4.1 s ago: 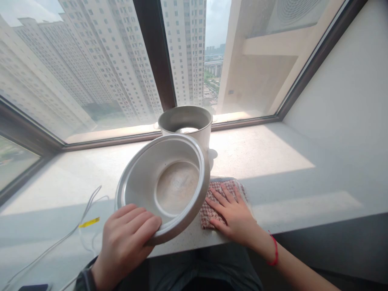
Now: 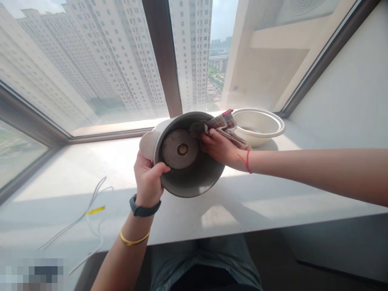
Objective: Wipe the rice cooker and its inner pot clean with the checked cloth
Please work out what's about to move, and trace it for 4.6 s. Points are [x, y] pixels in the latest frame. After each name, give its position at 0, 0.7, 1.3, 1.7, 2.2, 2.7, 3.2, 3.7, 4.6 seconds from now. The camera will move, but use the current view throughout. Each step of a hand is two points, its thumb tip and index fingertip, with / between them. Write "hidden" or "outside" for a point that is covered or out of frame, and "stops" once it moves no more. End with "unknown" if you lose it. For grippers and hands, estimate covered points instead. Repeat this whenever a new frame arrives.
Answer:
red and white checked cloth: [219, 127] [190, 178] [179, 133] [172, 157] [212, 155] [211, 158] [181, 133] [191, 134] [213, 127]
left hand: [169, 164]/[159, 140] [168, 160]/[157, 142] [145, 148]/[160, 140] [147, 145]/[161, 140] [145, 142]/[160, 139] [140, 136]/[156, 137] [135, 142]/[152, 138] [136, 144]/[153, 140] [143, 147]/[158, 142]
right hand: [216, 131]/[213, 141] [177, 184]/[178, 188] [171, 136]/[186, 119] [169, 147]/[166, 133] [214, 165]/[204, 158] [214, 176]/[209, 170] [183, 147]/[175, 133] [192, 143]/[185, 132] [210, 146]/[200, 152]

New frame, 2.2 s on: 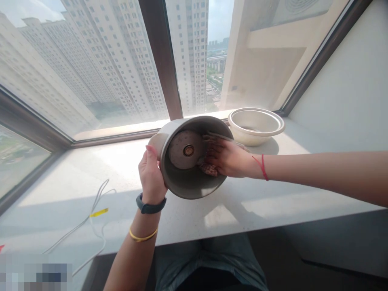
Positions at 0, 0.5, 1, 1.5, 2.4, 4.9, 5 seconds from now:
white rice cooker body: [193, 157] [192, 153] [190, 152] [191, 154] [192, 158] [192, 143] [192, 142]
red and white checked cloth: [213, 155] [213, 158] [182, 134] [192, 134] [213, 127] [185, 178] [188, 178]
left hand: [147, 144]/[162, 140] [142, 138]/[157, 138] [138, 144]/[154, 139] [139, 146]/[154, 142] [145, 149]/[160, 143] [166, 136]/[166, 121] [165, 136]/[165, 121]
right hand: [216, 164]/[205, 159] [215, 176]/[211, 170] [184, 147]/[176, 135] [193, 144]/[186, 133] [211, 146]/[201, 152] [185, 187]/[171, 179] [189, 191]/[176, 183]

